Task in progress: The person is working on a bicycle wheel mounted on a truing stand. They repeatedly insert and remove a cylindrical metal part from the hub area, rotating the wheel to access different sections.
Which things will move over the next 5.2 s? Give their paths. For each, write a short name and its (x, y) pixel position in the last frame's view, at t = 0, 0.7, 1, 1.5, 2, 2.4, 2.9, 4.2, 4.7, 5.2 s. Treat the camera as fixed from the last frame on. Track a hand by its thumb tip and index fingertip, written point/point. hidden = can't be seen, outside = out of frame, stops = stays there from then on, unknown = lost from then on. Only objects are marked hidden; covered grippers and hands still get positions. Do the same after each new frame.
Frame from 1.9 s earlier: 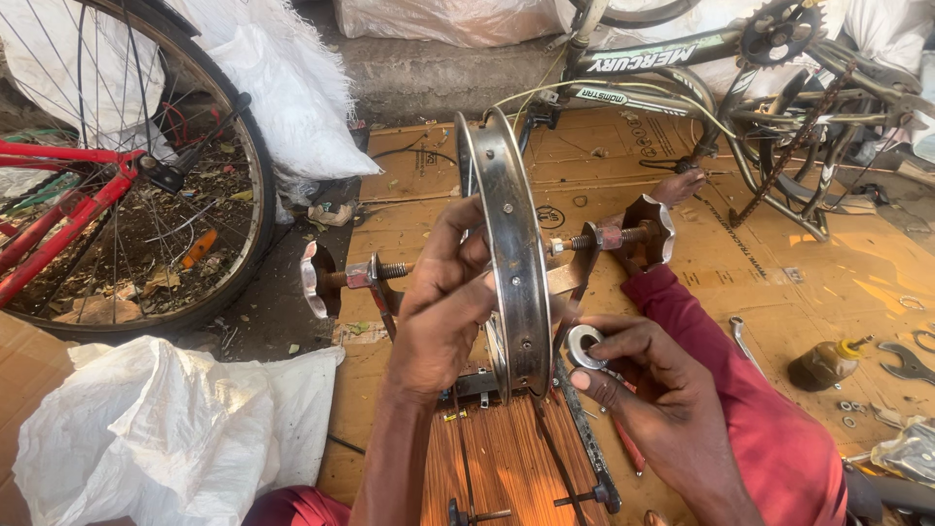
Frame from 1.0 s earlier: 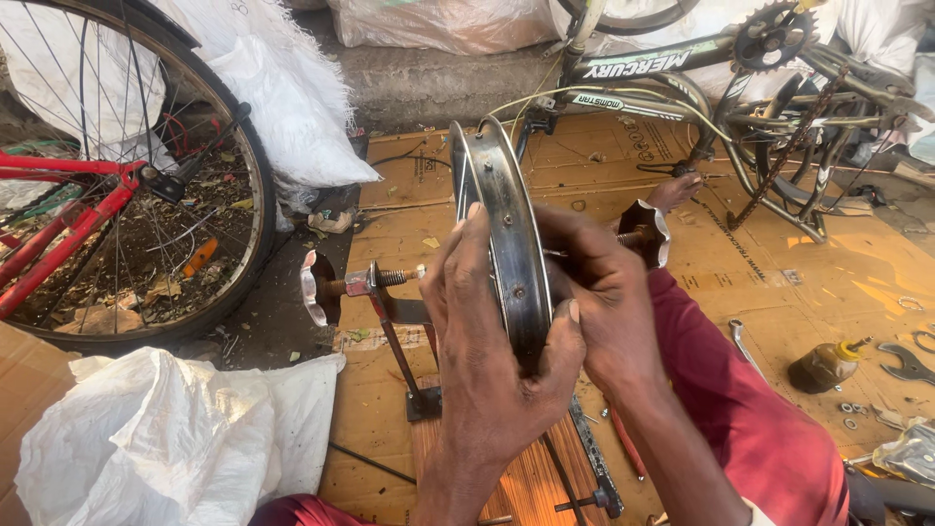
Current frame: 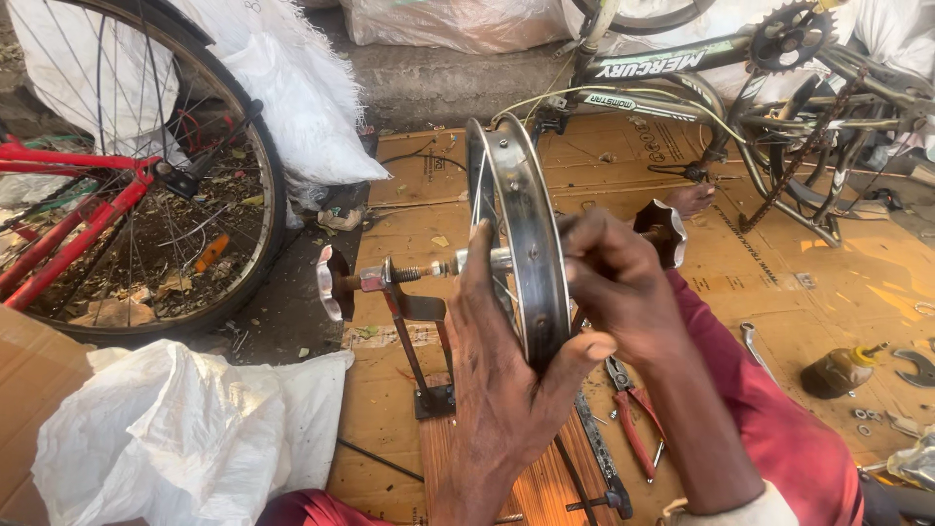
round silver spoke key: hidden hidden hidden hidden hidden hidden hidden hidden (543, 200) (554, 230)
left hand: (601, 348)/(472, 242) (625, 345)/(457, 238) (615, 333)/(474, 234) (603, 339)/(467, 240) (608, 338)/(464, 241) (607, 332)/(470, 236) (560, 322)/(476, 235) (516, 261)/(535, 242) (504, 256)/(531, 222) (482, 234)/(496, 227)
right hand: (547, 264)/(560, 254) (504, 273)/(508, 235) (548, 272)/(564, 251) (540, 307)/(523, 235) (544, 301)/(574, 261) (567, 309)/(526, 243) (542, 282)/(554, 263) (554, 224)/(561, 207) (544, 225)/(556, 210) (556, 262)/(563, 236)

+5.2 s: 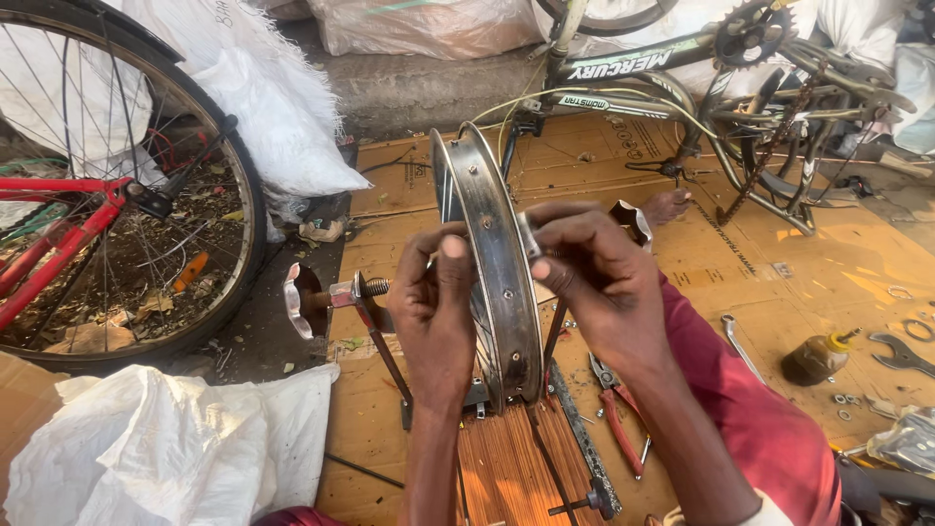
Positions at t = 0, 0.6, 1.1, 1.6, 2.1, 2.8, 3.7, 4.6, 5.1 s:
round silver spoke key: (527, 235) (465, 244) (477, 270) (481, 251) (479, 253) (468, 237) (467, 247) (477, 245) (472, 257)
left hand: (456, 242)/(471, 234) (462, 258)/(484, 247) (439, 251)/(485, 255) (460, 246)/(501, 261) (454, 233)/(504, 226) (438, 245)/(480, 238) (443, 244)/(477, 242) (459, 239)/(503, 242) (444, 252)/(474, 245)
right hand: (531, 267)/(536, 240) (506, 270)/(498, 244) (484, 283)/(495, 246) (510, 281)/(493, 228) (511, 268)/(492, 230) (470, 243)/(474, 212) (461, 258)/(471, 225) (503, 265)/(490, 215) (491, 261)/(496, 244)

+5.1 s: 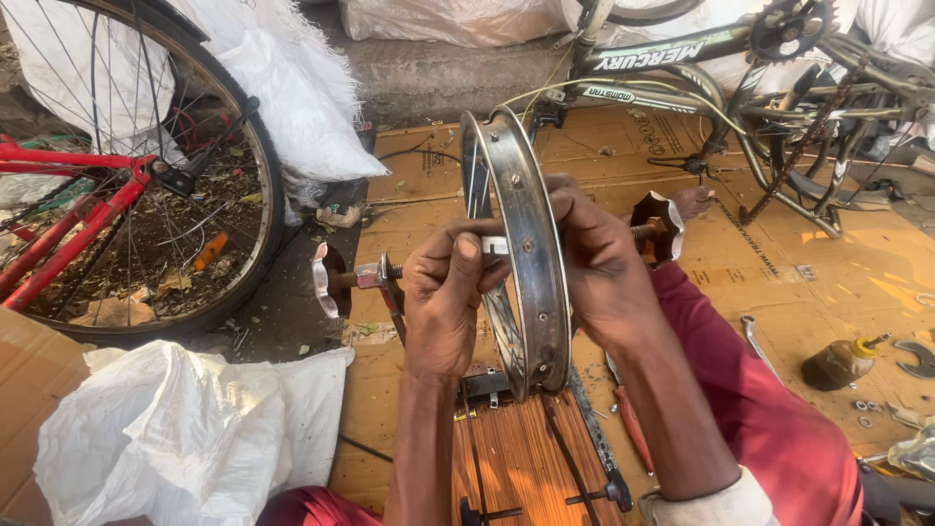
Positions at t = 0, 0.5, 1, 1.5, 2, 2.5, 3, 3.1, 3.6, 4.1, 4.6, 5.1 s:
round silver spoke key: (495, 245) (491, 252) (492, 234) (495, 244) (498, 250) (489, 228) (496, 250) (492, 246) (519, 236) (548, 226) (578, 216) hidden
left hand: (468, 239)/(497, 234) (445, 233)/(495, 233) (431, 219)/(498, 225) (434, 223)/(501, 236) (474, 214)/(523, 249) (442, 231)/(498, 222) (446, 224)/(504, 222) (432, 229)/(504, 233) (475, 235)/(513, 222) (483, 213)/(517, 262) (493, 193)/(454, 177) (464, 173)/(478, 211)
right hand: (514, 250)/(520, 233) (493, 272)/(516, 228) (485, 243)/(503, 201) (483, 254)/(503, 210) (537, 281)/(486, 201) (484, 235)/(505, 217) (504, 279)/(499, 225) (546, 203)/(531, 196) (501, 283)/(479, 226) (510, 276)/(515, 242) (571, 249)/(588, 238) (552, 241)/(530, 231)

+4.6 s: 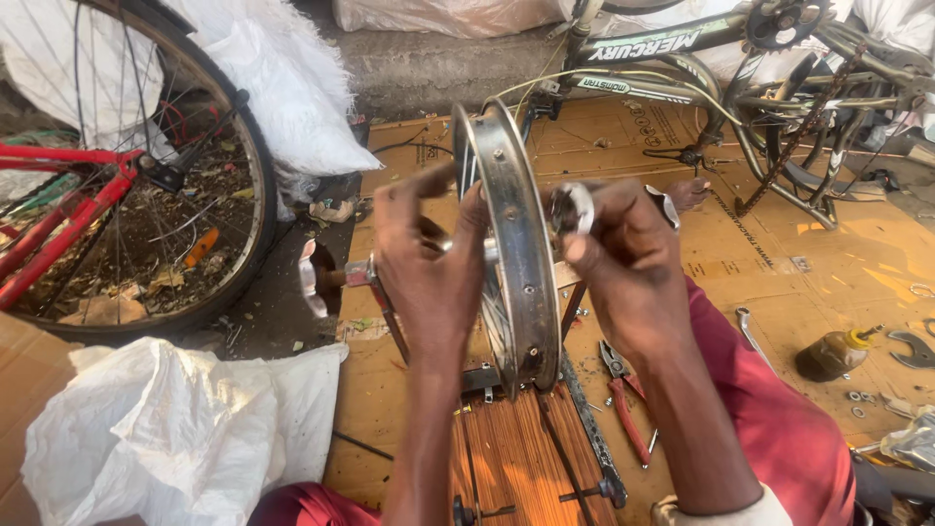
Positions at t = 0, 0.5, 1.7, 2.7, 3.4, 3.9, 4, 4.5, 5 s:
left hand: (485, 186)/(446, 170) (456, 166)/(471, 205) (466, 155)/(463, 217) (461, 165)/(471, 226) (470, 162)/(487, 235) (461, 161)/(482, 233) (458, 167)/(477, 230) (458, 166)/(475, 225) (465, 165)/(485, 201)
right hand: (564, 243)/(581, 231) (546, 234)/(523, 224) (548, 248)/(560, 230) (508, 258)/(556, 223) (511, 232)/(527, 206) (504, 233)/(535, 226) (505, 224)/(558, 197) (526, 215)/(502, 187) (515, 209)/(509, 183)

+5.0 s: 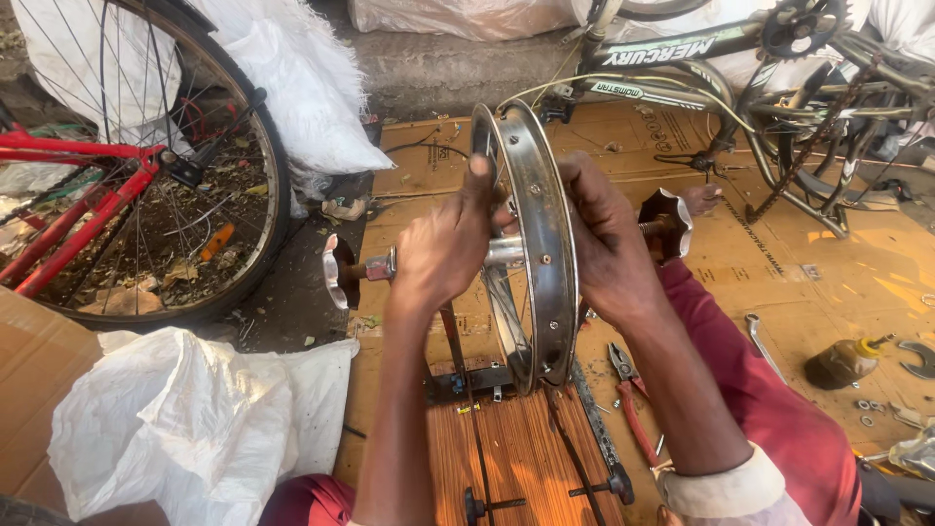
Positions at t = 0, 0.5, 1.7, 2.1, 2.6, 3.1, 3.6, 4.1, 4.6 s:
left hand: (482, 167)/(498, 202) (497, 187)/(486, 192) (499, 181)/(487, 187) (498, 239)/(526, 192) (503, 197)/(486, 191) (508, 181)/(490, 195) (505, 209)/(483, 199) (511, 215)/(485, 195) (513, 223)/(484, 191)
right hand: (530, 210)/(525, 185) (545, 189)/(536, 170) (542, 242)/(565, 235) (483, 262)/(486, 227) (529, 263)/(538, 209) (551, 253)/(555, 230) (541, 287)/(510, 221) (508, 281)/(495, 246) (495, 273)/(496, 243)

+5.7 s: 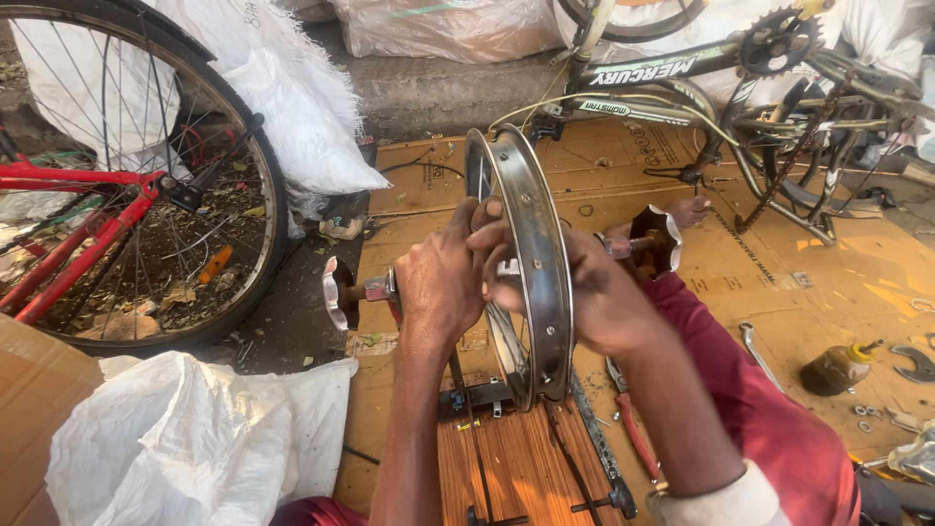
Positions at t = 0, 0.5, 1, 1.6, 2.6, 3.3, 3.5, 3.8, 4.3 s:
round silver spoke key: (508, 267) (507, 264) (511, 278) (510, 286) (509, 269) (515, 272) (507, 273) (506, 275) (506, 289)
left hand: (501, 245)/(472, 204) (494, 212)/(479, 222) (492, 260)/(469, 203) (491, 217)/(475, 211) (495, 265)/(519, 300) (488, 251)/(539, 273) (471, 253)/(525, 251) (487, 273)/(511, 262) (438, 276)/(512, 276)
right hand: (500, 301)/(491, 249) (493, 292)/(501, 224) (505, 305)/(500, 228) (525, 297)/(501, 261) (518, 309)/(518, 253) (543, 312)/(506, 242) (517, 303)/(492, 245) (495, 295)/(514, 254) (495, 318)/(504, 258)

